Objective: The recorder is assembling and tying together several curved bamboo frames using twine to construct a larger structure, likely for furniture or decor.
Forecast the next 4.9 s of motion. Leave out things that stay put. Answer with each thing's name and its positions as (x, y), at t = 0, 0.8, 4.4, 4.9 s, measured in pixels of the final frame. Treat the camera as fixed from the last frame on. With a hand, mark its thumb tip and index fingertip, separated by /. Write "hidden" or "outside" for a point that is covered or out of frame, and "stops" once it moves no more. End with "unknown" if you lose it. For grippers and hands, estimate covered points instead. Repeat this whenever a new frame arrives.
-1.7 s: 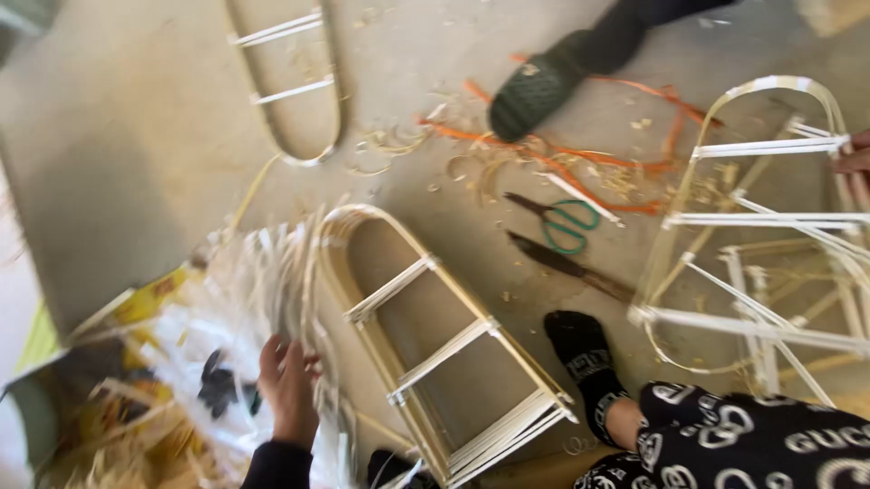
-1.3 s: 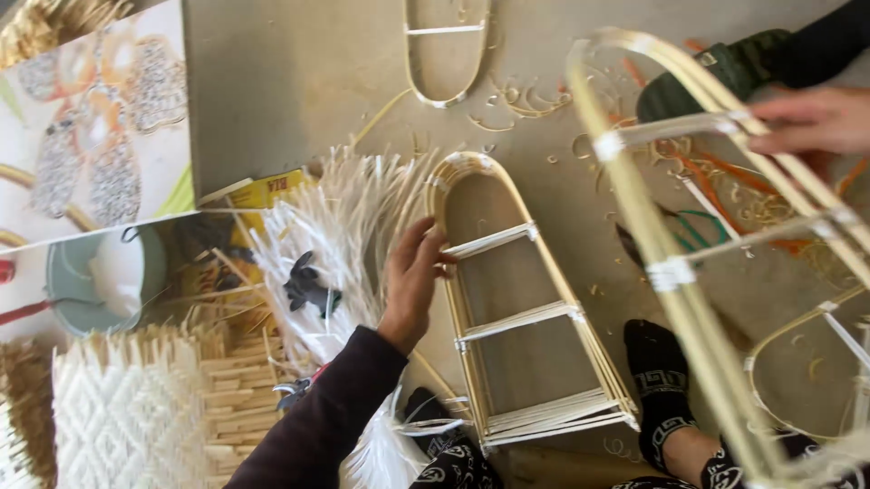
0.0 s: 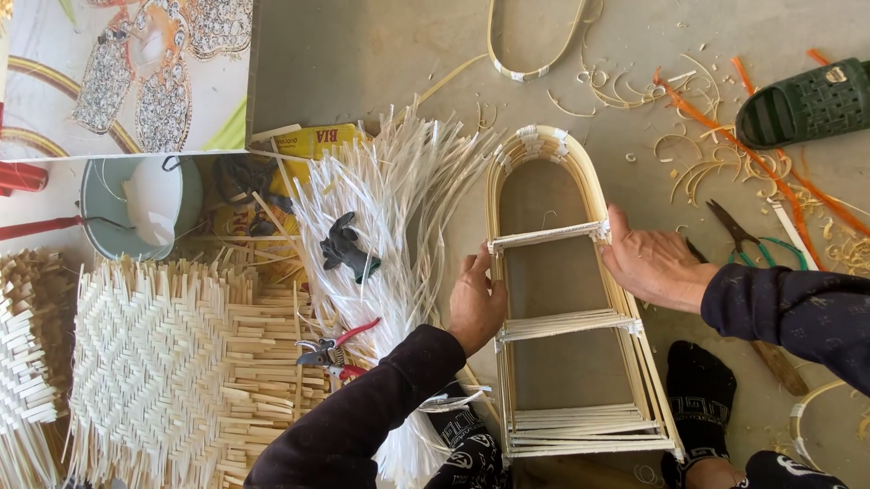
arched bamboo frame with white rungs: (568, 306) (568, 305) (557, 378) (557, 378)
arched bamboo frame with white rungs: hidden hidden (785, 181) (701, 230)
right hand: (607, 250)/(619, 215) (614, 249)/(621, 209) (825, 144)/(796, 147) (699, 192)/(683, 172)

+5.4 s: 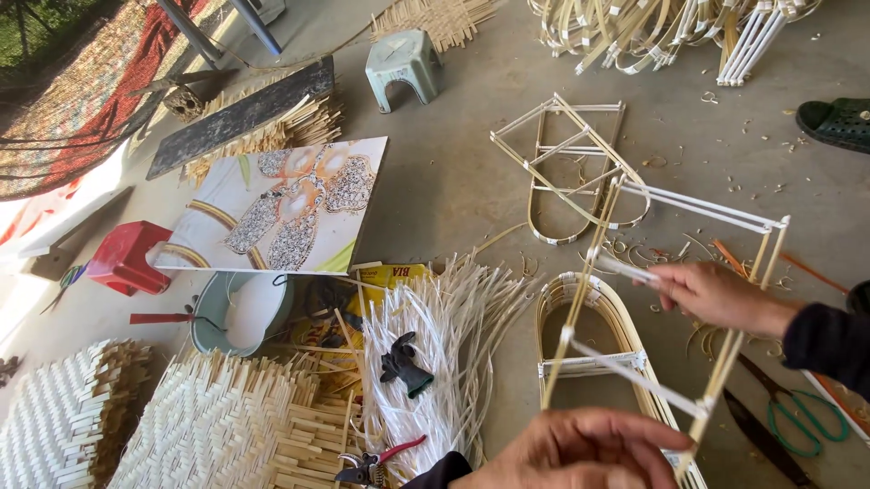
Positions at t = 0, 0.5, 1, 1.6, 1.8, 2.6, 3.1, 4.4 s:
arched bamboo frame with white rungs: (659, 319) (629, 250) (626, 249) (624, 353) (612, 381) (577, 400) (570, 390) (604, 393)
left hand: (621, 462)/(653, 448) (534, 362)/(572, 371) (517, 355)/(544, 365) (468, 323)/(494, 332) (508, 324)/(510, 322) (513, 345)/(508, 317) (506, 338)/(511, 329) (538, 338)/(526, 304)
right hand: (650, 288)/(636, 283) (631, 257)/(613, 254) (632, 263)/(615, 263) (618, 307)/(612, 311) (604, 350)/(593, 341) (607, 391)/(590, 364) (633, 388)/(601, 367) (634, 352)/(629, 328)

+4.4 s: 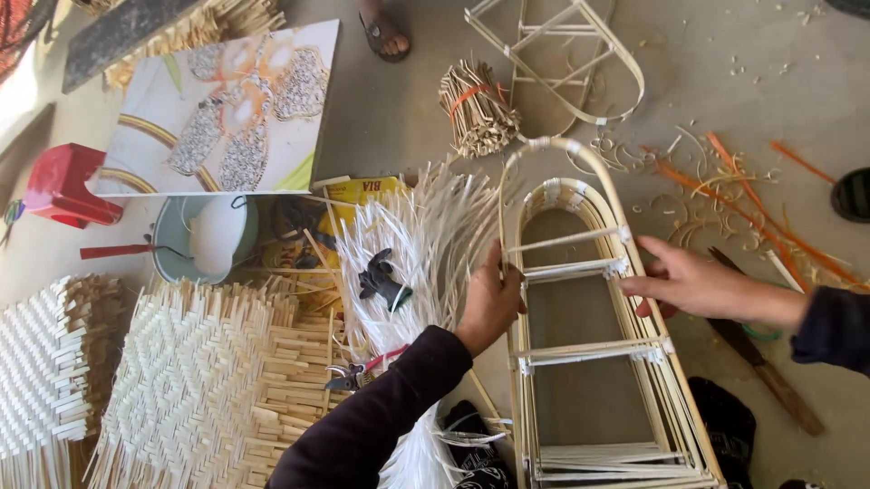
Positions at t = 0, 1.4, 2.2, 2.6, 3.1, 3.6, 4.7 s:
arched bamboo frame with white rungs: (587, 326) (592, 344) (588, 345) (588, 344) (586, 340) stops
left hand: (517, 271)/(504, 235) (533, 305)/(519, 272) (522, 311)/(523, 280) (520, 310)/(522, 277) (545, 232)/(504, 199) (538, 208)/(541, 196) (531, 177)/(503, 152)
right hand: (619, 278)/(615, 251) (617, 296)/(630, 281) (625, 295)/(635, 303) (620, 293)/(632, 303) (591, 232)/(614, 184) (571, 199)/(569, 190) (561, 169)/(564, 161)

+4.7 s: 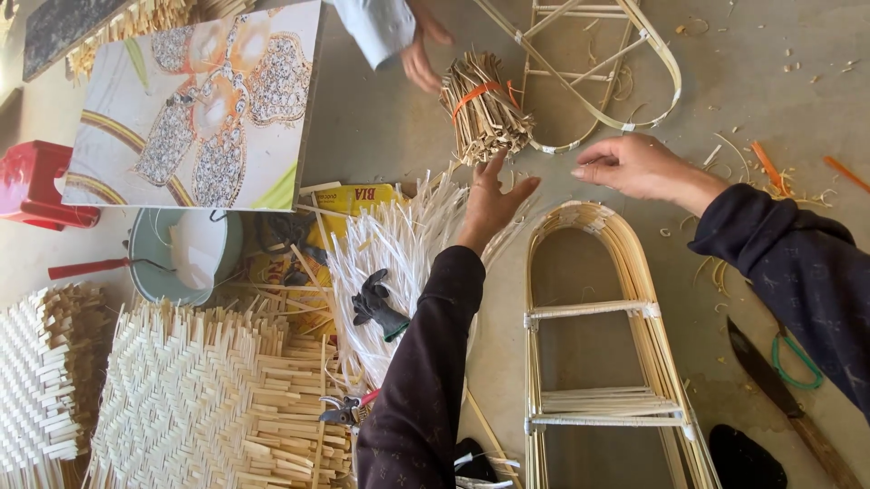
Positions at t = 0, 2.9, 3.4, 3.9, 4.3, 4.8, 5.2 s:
arched bamboo frame with white rungs: (574, 65) (574, 65) (574, 65) (574, 65) (606, 33) outside outside
arched bamboo frame with diagonal rung: (593, 41) (593, 41) (593, 41) (593, 41) (604, 6) outside outside
left hand: (539, 185)/(505, 150) (433, 277)/(439, 264) (460, 281)/(468, 269) (464, 277)/(473, 269) (460, 272)/(468, 266) (469, 227)/(478, 213) (549, 156)/(547, 121)

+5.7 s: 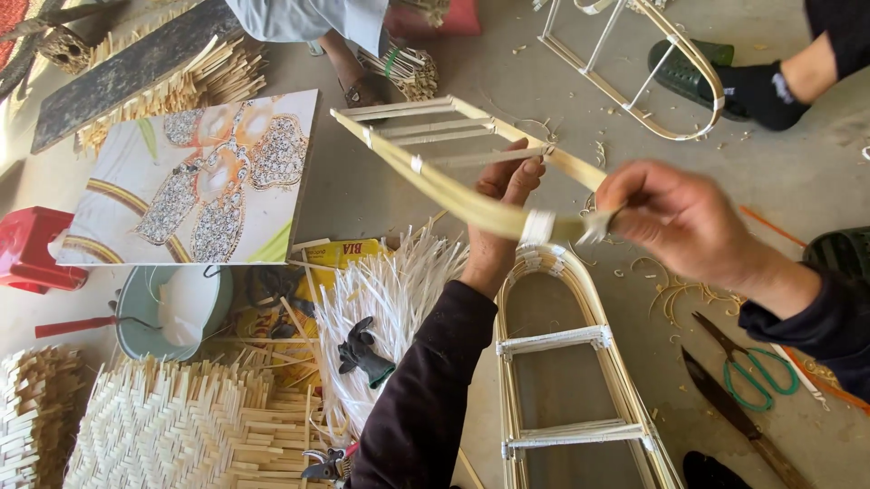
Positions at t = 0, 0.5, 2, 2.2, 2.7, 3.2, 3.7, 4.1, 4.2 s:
arched bamboo frame with white rungs: (476, 163) (451, 131) (576, 141) (577, 144) (624, 129) (645, 116) (666, 112) (661, 117) (657, 115)
green-handled scissors: (744, 361) (744, 361) (744, 361) (744, 361) (699, 330) (691, 247) (690, 248) (684, 241) (679, 241)
left hand: (529, 167)/(530, 148) (499, 158)/(514, 148) (579, 199)/(587, 194) (574, 198)/(582, 178) (594, 213)/(597, 191) (619, 220)/(623, 189) (632, 221)/(637, 190) (638, 227)/(649, 209) (638, 229)/(650, 209)
right hand: (617, 228)/(608, 216) (550, 294)/(561, 273) (589, 280)/(572, 266) (692, 308)/(694, 301) (703, 351)/(706, 344) (739, 213)/(652, 271) (740, 218)/(660, 273) (726, 211)/(656, 264) (715, 214)/(657, 266)

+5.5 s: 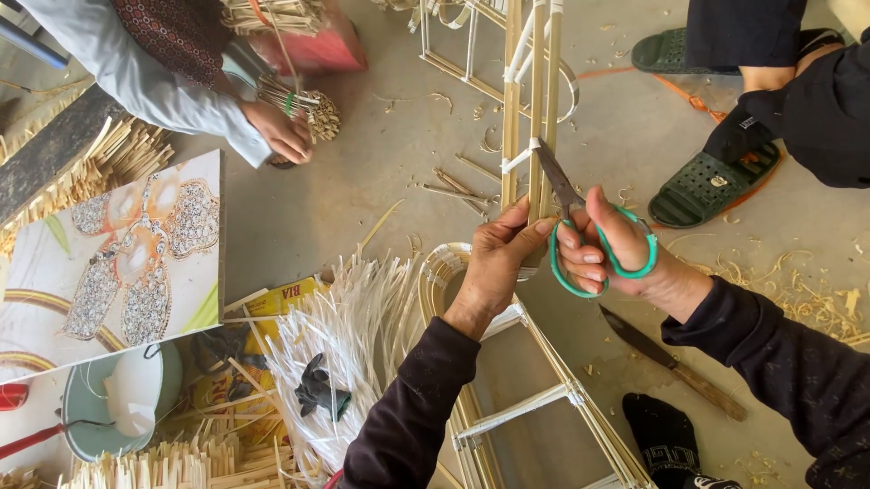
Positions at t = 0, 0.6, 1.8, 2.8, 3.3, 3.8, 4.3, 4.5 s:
arched bamboo frame with white rungs: (530, 109) (536, 108) (466, 104) (463, 99) (481, 108) (484, 104) (489, 109) (459, 101)
green-handled scissors: (585, 217) (583, 221) (594, 220) (569, 226) (569, 238) (578, 224) (580, 208) (577, 226)
left hand: (544, 224)/(550, 206) (539, 224)/(543, 198) (434, 195)/(448, 201) (468, 192)/(471, 203) (466, 199)/(473, 206) (475, 199)/(481, 203) (464, 200)/(473, 204) (458, 200)/(467, 202)
right hand: (605, 185)/(579, 244) (609, 186)/(565, 251) (633, 189)/(573, 267) (597, 198)/(569, 259) (611, 210)/(549, 286) (624, 193)/(565, 269) (616, 181)/(576, 246) (624, 199)/(554, 275)

